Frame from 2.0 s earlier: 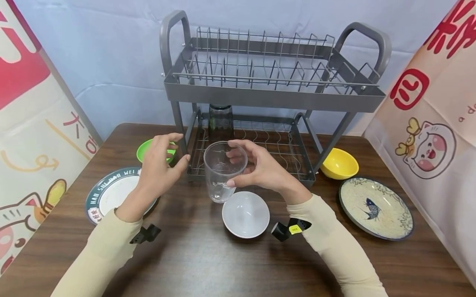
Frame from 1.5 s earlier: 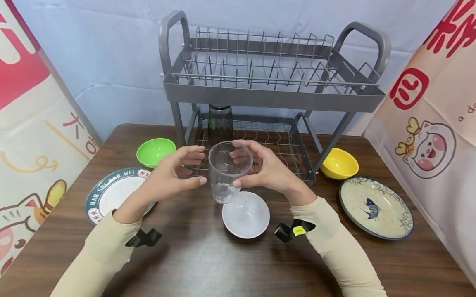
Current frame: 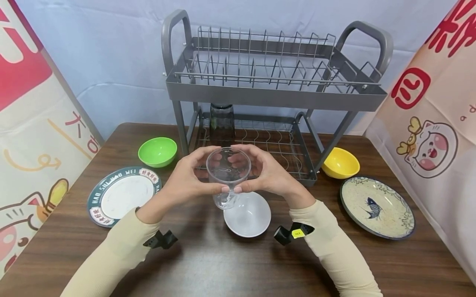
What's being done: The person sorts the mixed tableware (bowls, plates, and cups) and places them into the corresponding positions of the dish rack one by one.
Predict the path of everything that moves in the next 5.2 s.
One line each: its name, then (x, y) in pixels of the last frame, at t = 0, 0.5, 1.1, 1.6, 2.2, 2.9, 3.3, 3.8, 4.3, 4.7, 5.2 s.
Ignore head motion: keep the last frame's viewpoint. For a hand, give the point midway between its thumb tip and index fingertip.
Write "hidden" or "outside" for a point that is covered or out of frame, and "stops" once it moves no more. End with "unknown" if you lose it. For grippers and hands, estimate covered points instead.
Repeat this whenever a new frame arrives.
clear plastic cup: (228, 176) (225, 174) (224, 170) (229, 170) (230, 170) (234, 172) (241, 181) (242, 188) (240, 189) (240, 189) (239, 178)
left hand: (230, 168) (226, 165) (222, 161) (224, 159) (224, 161) (218, 168) (219, 173) (231, 181) (234, 190) (234, 191) (230, 185)
right hand: (238, 168) (240, 167) (246, 172) (241, 183) (244, 186) (256, 180) (262, 182) (258, 186) (255, 185) (254, 187) (259, 170)

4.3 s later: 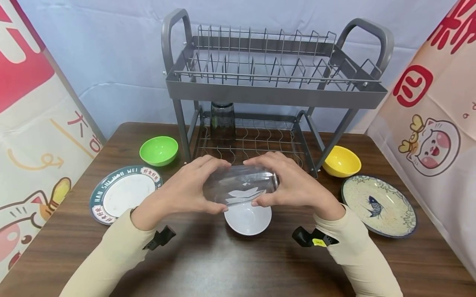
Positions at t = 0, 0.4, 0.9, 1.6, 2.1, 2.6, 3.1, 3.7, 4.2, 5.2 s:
clear plastic cup: (240, 187) (240, 188) (239, 177) (239, 168) (242, 171) (244, 172) (250, 166) (253, 155) (254, 148) (255, 139)
left hand: (234, 188) (234, 189) (230, 183) (231, 178) (233, 181) (232, 183) (225, 172) (208, 156) (192, 134) (191, 129)
right hand: (255, 183) (254, 185) (259, 168) (260, 160) (260, 162) (261, 164) (265, 159) (265, 150) (265, 143) (268, 131)

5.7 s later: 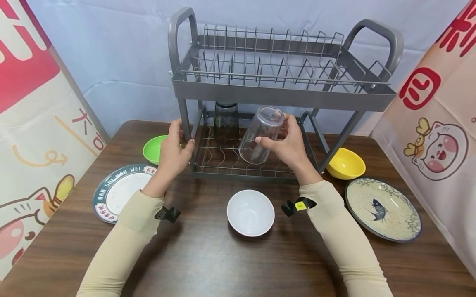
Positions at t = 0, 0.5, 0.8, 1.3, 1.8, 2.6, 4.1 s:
right hand: (272, 128) (272, 123) (274, 119) (271, 117) (270, 112) (269, 113) (273, 126)

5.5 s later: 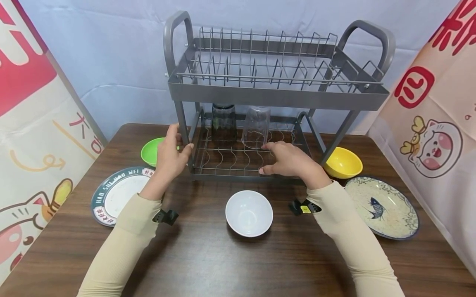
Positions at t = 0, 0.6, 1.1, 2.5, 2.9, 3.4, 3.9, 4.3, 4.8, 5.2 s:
white bowl: (249, 214) (249, 214) (249, 214) (245, 212) (242, 210) (242, 209) (243, 206) (248, 198) (248, 193) (247, 182)
right hand: (267, 159) (265, 180) (264, 210) (267, 229) (265, 224) (263, 220) (265, 215) (269, 207) (269, 202) (266, 190)

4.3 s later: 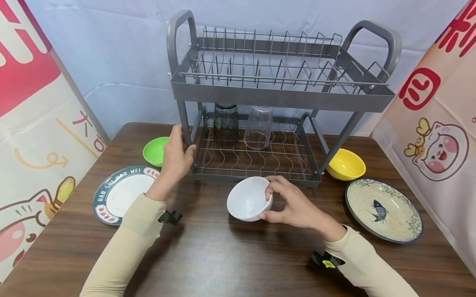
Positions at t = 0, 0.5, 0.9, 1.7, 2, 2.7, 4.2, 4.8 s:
white bowl: (250, 199) (250, 194) (249, 183) (240, 157) (237, 153) (226, 150) (216, 150) (216, 150)
right hand: (271, 208) (271, 203) (268, 191) (249, 161) (243, 155) (229, 151) (216, 153) (215, 153)

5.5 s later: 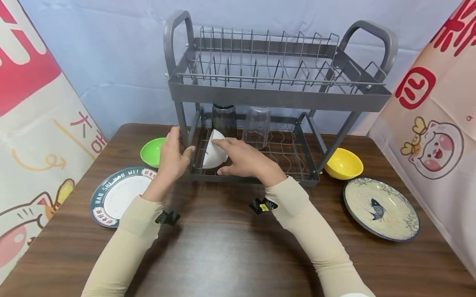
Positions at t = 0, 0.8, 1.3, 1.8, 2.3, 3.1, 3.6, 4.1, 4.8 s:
right hand: (221, 156) (228, 163) (239, 175) (253, 179) (268, 182) (294, 191) (305, 192) (318, 187) (336, 172)

